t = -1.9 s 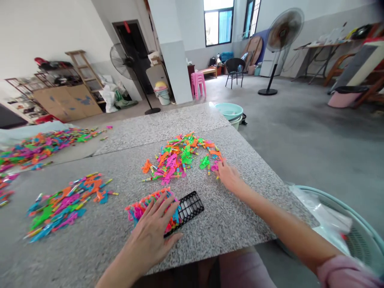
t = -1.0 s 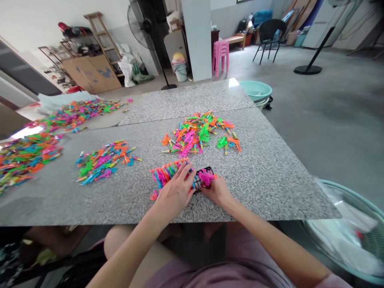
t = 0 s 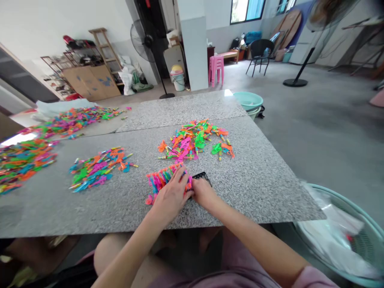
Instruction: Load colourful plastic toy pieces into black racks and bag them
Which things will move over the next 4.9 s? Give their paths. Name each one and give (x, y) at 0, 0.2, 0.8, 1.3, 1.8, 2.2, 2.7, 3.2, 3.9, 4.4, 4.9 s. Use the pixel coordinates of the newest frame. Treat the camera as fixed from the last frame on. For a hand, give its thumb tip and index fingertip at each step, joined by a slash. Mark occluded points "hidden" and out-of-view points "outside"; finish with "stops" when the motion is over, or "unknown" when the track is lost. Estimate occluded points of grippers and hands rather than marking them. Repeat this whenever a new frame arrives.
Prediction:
orange and blue plastic toy piece: (227, 149) (227, 149) (225, 152) (201, 160) (193, 167) (188, 166) (187, 169) hidden hidden hidden hidden
green plastic toy piece: (217, 149) (217, 149) (217, 149) (217, 149) (217, 149) (217, 149) (213, 156) (199, 175) (194, 176) stops
orange and pink plastic toy piece: (223, 133) (223, 133) (223, 133) (223, 133) (223, 133) (223, 133) (223, 133) (223, 133) (223, 133) (228, 133) (199, 163)
right hand: (192, 190)/(189, 186) (192, 190)/(190, 187) (232, 155)/(229, 156) (191, 173)/(194, 168) (188, 177)/(185, 174) (186, 177)/(183, 173) (214, 168)/(216, 167) (193, 190)/(195, 187) (198, 182)/(195, 175) (227, 146)/(227, 147) (195, 173)/(193, 169)

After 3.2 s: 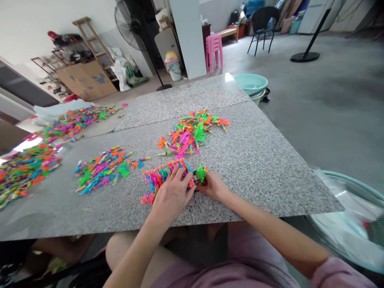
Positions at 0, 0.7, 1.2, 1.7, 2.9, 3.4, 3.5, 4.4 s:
green plastic toy piece: (201, 173) (195, 175) (192, 174) (192, 174) hidden hidden hidden hidden
orange and pink plastic toy piece: (223, 122) (223, 122) (231, 123) (200, 159) (191, 164) (187, 167) (187, 167) hidden
green plastic toy piece: hidden hidden hidden hidden (198, 134) (198, 134) (198, 134) (200, 178)
right hand: (196, 188)/(198, 184) (201, 178)/(197, 172) (231, 138)/(230, 138) (197, 170)/(195, 165) (188, 169)/(186, 167) (197, 152)/(193, 150) (202, 137)/(198, 136) (199, 190)/(199, 186)

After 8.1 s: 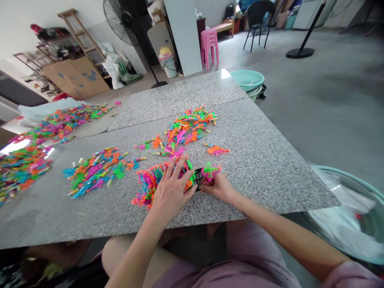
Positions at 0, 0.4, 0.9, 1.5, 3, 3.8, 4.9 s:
pink and green plastic toy piece: (209, 172) (197, 179) (196, 178) (194, 176) hidden hidden hidden
orange plastic toy piece: (217, 150) (217, 150) (217, 150) (213, 145) (187, 169) hidden hidden
pink plastic toy piece: hidden hidden hidden hidden (196, 156) (221, 179) (235, 207)
left hand: (194, 184)/(195, 173) (194, 187)/(196, 172) (194, 181)/(199, 164) (195, 182)/(196, 171) (189, 188)/(193, 175) (203, 205)/(192, 170) (228, 219)/(234, 213)
right hand: (200, 186)/(203, 185) (197, 185)/(194, 184) (207, 145)/(207, 137) (214, 155)/(211, 153) (206, 162)/(207, 162) (215, 194)/(214, 193) (230, 210)/(237, 215)

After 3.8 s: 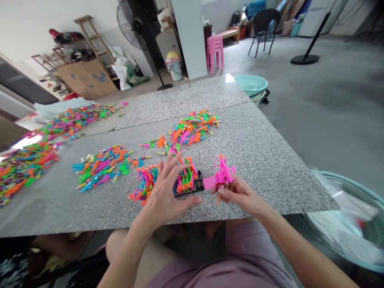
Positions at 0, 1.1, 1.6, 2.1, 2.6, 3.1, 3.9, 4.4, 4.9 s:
pink plastic toy piece: (222, 174) (234, 204) (232, 209) (223, 202) (204, 171) (198, 176) (195, 179) (195, 179) hidden
orange and pink plastic toy piece: hidden hidden hidden hidden hidden hidden (192, 138) (212, 160) (199, 162)
left hand: (204, 198)/(195, 166) (227, 216)/(233, 210) (242, 218)/(237, 199) (229, 208)/(224, 201) (198, 180)/(199, 182) (194, 180)/(198, 171) (196, 184)/(197, 177) (196, 183)/(197, 176) (196, 181)/(197, 175)
right hand: (216, 189)/(215, 189) (230, 205)/(236, 211) (236, 207)/(241, 210) (229, 212)/(232, 213) (200, 184)/(205, 179) (199, 185)/(197, 178) (204, 142)/(200, 140) (210, 166)/(209, 166) (194, 169)/(191, 167)

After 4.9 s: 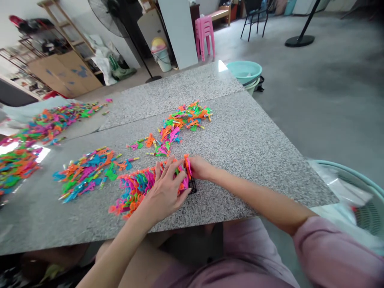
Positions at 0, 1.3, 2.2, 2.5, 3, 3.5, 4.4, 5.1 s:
orange and pink plastic toy piece: (188, 167) (178, 175) stops
green plastic toy piece: hidden (194, 130) (211, 168) (217, 181) (224, 197) (222, 198) (220, 178) (214, 204)
blue plastic toy piece: hidden hidden (209, 160) (215, 185) (230, 190) (215, 197) (202, 234) (227, 218)
left hand: (186, 187)/(188, 180) (184, 189)/(185, 181) (198, 197)/(186, 164) (214, 194)/(216, 182) (230, 208)/(235, 198) (228, 204)/(234, 201) (202, 233)/(211, 216) (226, 209)/(217, 204)
right hand: (186, 172)/(183, 170) (199, 135)/(199, 134) (211, 184)/(212, 182) (224, 203)/(222, 193) (231, 199)/(228, 198) (229, 213)/(223, 194) (220, 190)/(220, 189) (226, 220)/(220, 216)

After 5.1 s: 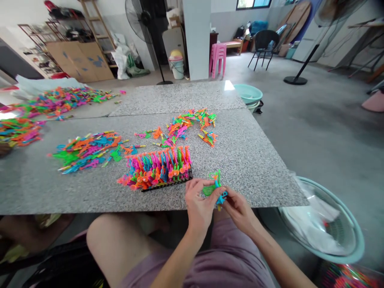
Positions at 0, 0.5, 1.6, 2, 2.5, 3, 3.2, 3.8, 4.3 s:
green plastic toy piece: (212, 186) (212, 190) (218, 198) (220, 205) (225, 204) (224, 203) (225, 205) (226, 205) (223, 208)
blue plastic toy piece: (221, 197) (222, 202) (224, 207) (226, 196) (234, 205) (233, 204) (234, 205) (233, 202) (230, 205)
left hand: (222, 187)/(215, 185) (221, 191)/(215, 189) (219, 199)/(223, 192) (227, 200)/(231, 191) (232, 202)/(237, 189) (229, 203)/(233, 193) (231, 205)/(234, 196) (232, 205)/(234, 195) (227, 207)/(232, 196)
right hand: (219, 200)/(214, 197) (224, 206)/(223, 193) (229, 206)/(230, 205) (229, 201)/(232, 193) (236, 197)/(235, 195) (235, 198)/(237, 195) (235, 198)/(237, 197) (234, 198)/(237, 200) (229, 201)/(236, 206)

